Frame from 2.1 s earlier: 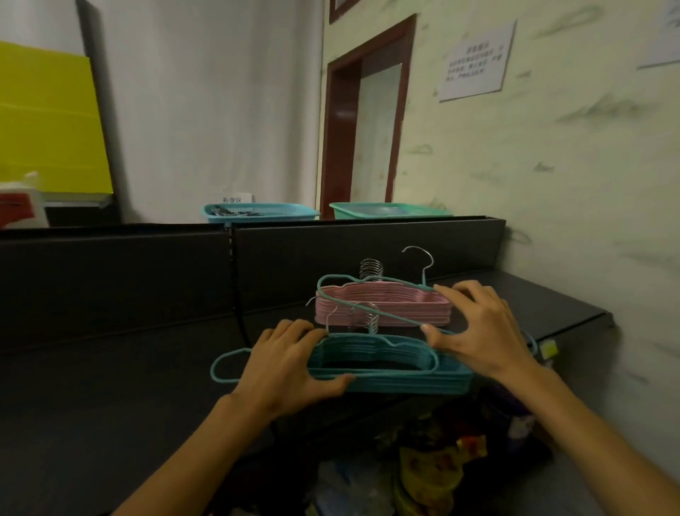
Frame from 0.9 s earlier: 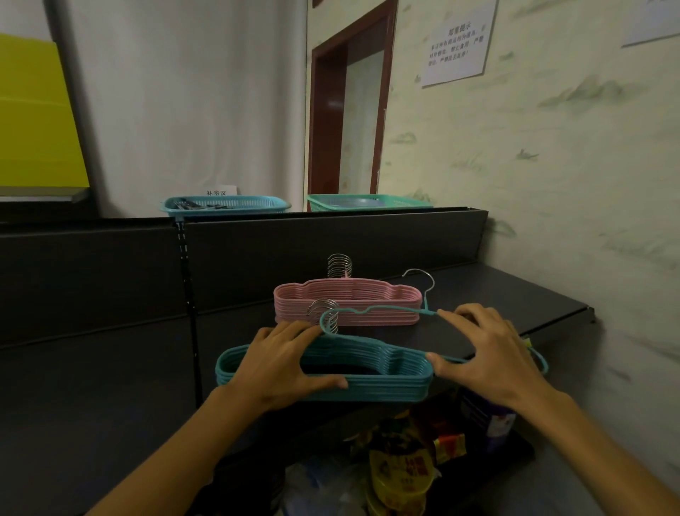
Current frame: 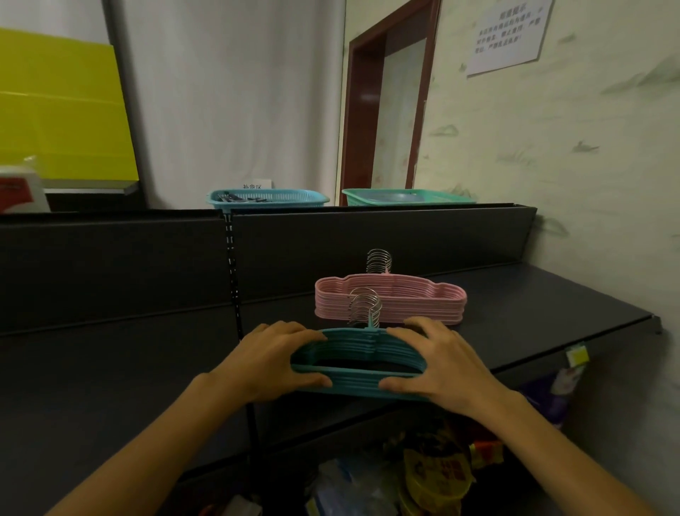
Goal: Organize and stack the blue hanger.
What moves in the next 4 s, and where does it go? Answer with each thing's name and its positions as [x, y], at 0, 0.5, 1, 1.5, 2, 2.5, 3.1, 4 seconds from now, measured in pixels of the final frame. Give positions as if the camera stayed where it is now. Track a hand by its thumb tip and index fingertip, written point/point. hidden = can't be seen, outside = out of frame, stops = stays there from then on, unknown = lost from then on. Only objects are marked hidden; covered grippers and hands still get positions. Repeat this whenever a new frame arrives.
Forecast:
left hand: [332, 380]/[332, 329] [324, 380]/[328, 339] [318, 380]/[329, 336] [312, 382]/[327, 340] [237, 375]/[243, 323] outside outside outside
right hand: [384, 381]/[383, 322] [419, 392]/[415, 346] [423, 394]/[415, 346] [420, 393]/[413, 345] [312, 358]/[317, 293] outside outside outside

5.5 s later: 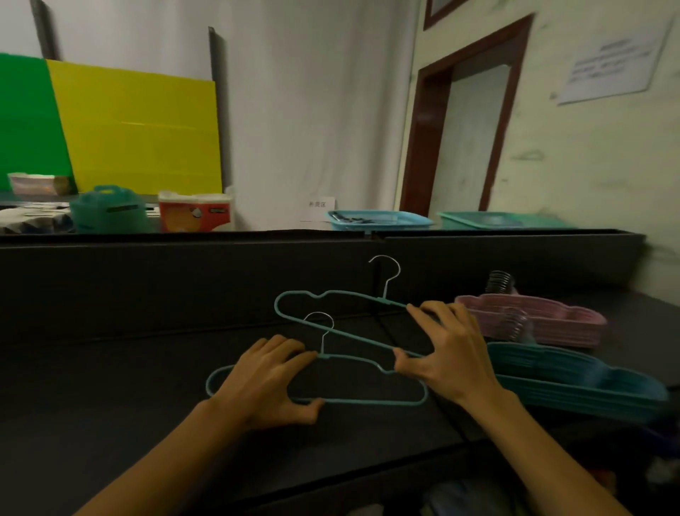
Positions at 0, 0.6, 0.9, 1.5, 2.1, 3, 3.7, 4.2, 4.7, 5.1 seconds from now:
teal hanger: [319, 381] [518, 362] [538, 365] hidden hidden hidden hidden hidden hidden hidden
teal hanger: [380, 325] [610, 320] [653, 325] [641, 350] hidden hidden hidden hidden hidden hidden
stack of teal hangers: [558, 381] [558, 381] [558, 381] [558, 381] [557, 375] [544, 377] [537, 375] stops
left hand: [323, 408]/[314, 363] [547, 383]/[517, 342] [571, 382]/[537, 345] [581, 381]/[538, 337] [547, 380]/[508, 327] [523, 383]/[499, 345] [509, 387]/[497, 352] [502, 387]/[497, 358] [496, 392]/[498, 364] [508, 395]/[507, 355]
right hand: [395, 349]/[412, 314] [637, 343]/[642, 313] outside [678, 379]/[671, 342] [599, 387]/[582, 347] [603, 400]/[586, 358] [607, 408]/[584, 372] [607, 409]/[578, 374] [603, 412]/[580, 377] [606, 411]/[576, 357]

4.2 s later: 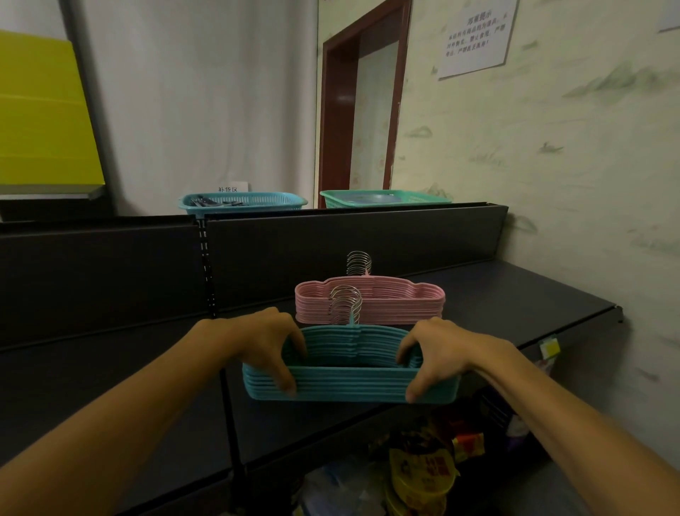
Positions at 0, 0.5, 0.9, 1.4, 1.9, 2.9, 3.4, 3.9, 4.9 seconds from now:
left hand: [296, 388]/[310, 352] [289, 395]/[310, 359] [294, 399]/[317, 348] [308, 309]/[312, 287] [313, 306]/[317, 263] [330, 305]/[339, 287] [326, 312]/[341, 289] [325, 318]/[342, 287] [326, 319]/[340, 290]
right hand: [402, 397]/[393, 359] [400, 400]/[394, 362] [398, 400]/[389, 341] [432, 316]/[428, 280] [423, 300]/[421, 263] [414, 307]/[399, 283] [412, 313]/[399, 291] [421, 323]/[397, 286] [424, 320]/[407, 302]

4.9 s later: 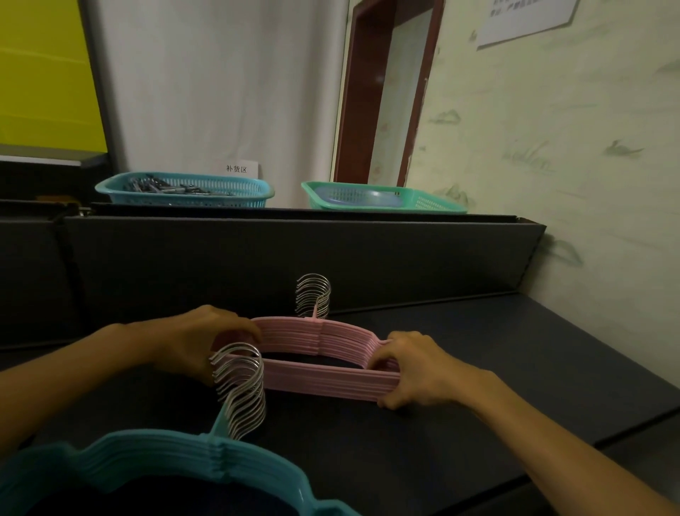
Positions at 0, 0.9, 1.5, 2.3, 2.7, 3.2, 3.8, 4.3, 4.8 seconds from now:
stack of pink hangers: [312, 359] [429, 326] [454, 329] [443, 348] [442, 347] [483, 344] [538, 333] stops
left hand: [227, 378]/[263, 333] [361, 343]/[392, 304] [400, 354]/[419, 314] [378, 370]/[400, 330] [383, 369]/[404, 322] [429, 370]/[440, 330] [504, 361]/[505, 320] [509, 355]/[505, 329] [511, 357]/[506, 329]
right hand: [378, 399]/[362, 362] [494, 368]/[473, 335] [518, 359]/[491, 331] [506, 377]/[480, 345] [505, 381]/[476, 347] [546, 377]/[520, 348] [594, 352]/[562, 331] [588, 353]/[562, 332] [587, 352]/[564, 335]

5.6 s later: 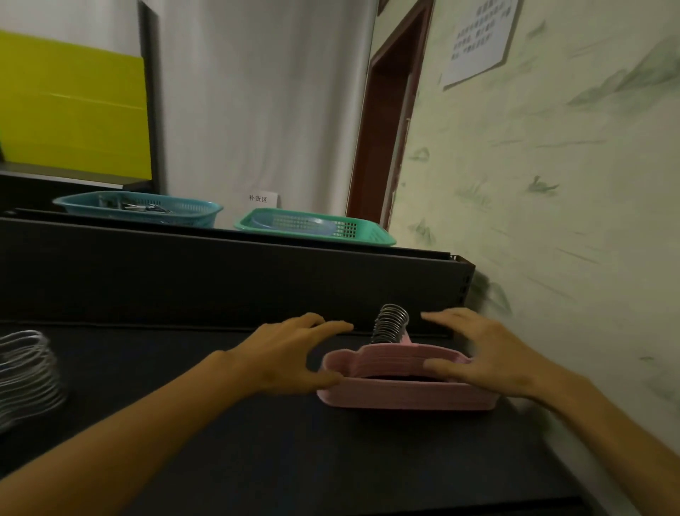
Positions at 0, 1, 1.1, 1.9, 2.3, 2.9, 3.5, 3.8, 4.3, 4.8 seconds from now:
stack of teal hangers: [25, 383] [25, 383] outside outside outside outside outside [19, 461] [150, 405] [187, 382]
left hand: [345, 376]/[357, 317] outside outside outside outside outside outside outside [18, 450]/[77, 345] [92, 422]/[138, 330]
right hand: [426, 365]/[418, 313] outside outside outside outside outside outside outside [184, 462]/[166, 348] [244, 414]/[222, 327]

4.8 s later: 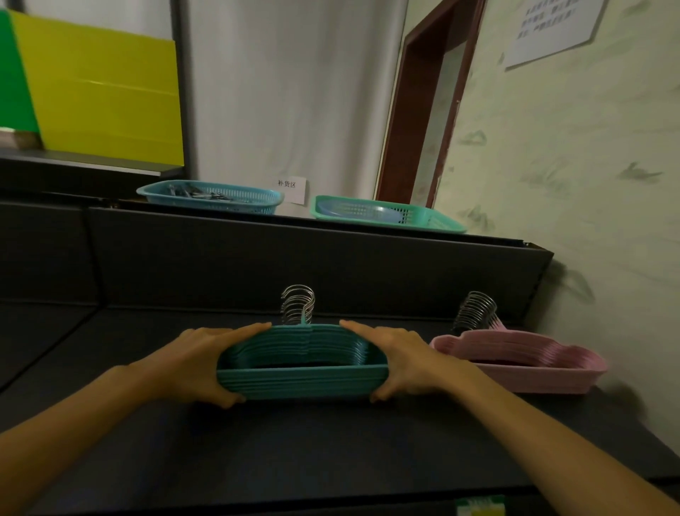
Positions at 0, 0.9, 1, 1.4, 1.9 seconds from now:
left hand: [244, 399]/[271, 317] [252, 397]/[279, 316] [255, 396]/[281, 315] [259, 396]/[283, 317] [268, 397]/[279, 309]
right hand: [370, 395]/[342, 314] [371, 395]/[346, 315] [373, 393]/[348, 315] [374, 395]/[348, 317] [359, 387]/[356, 298]

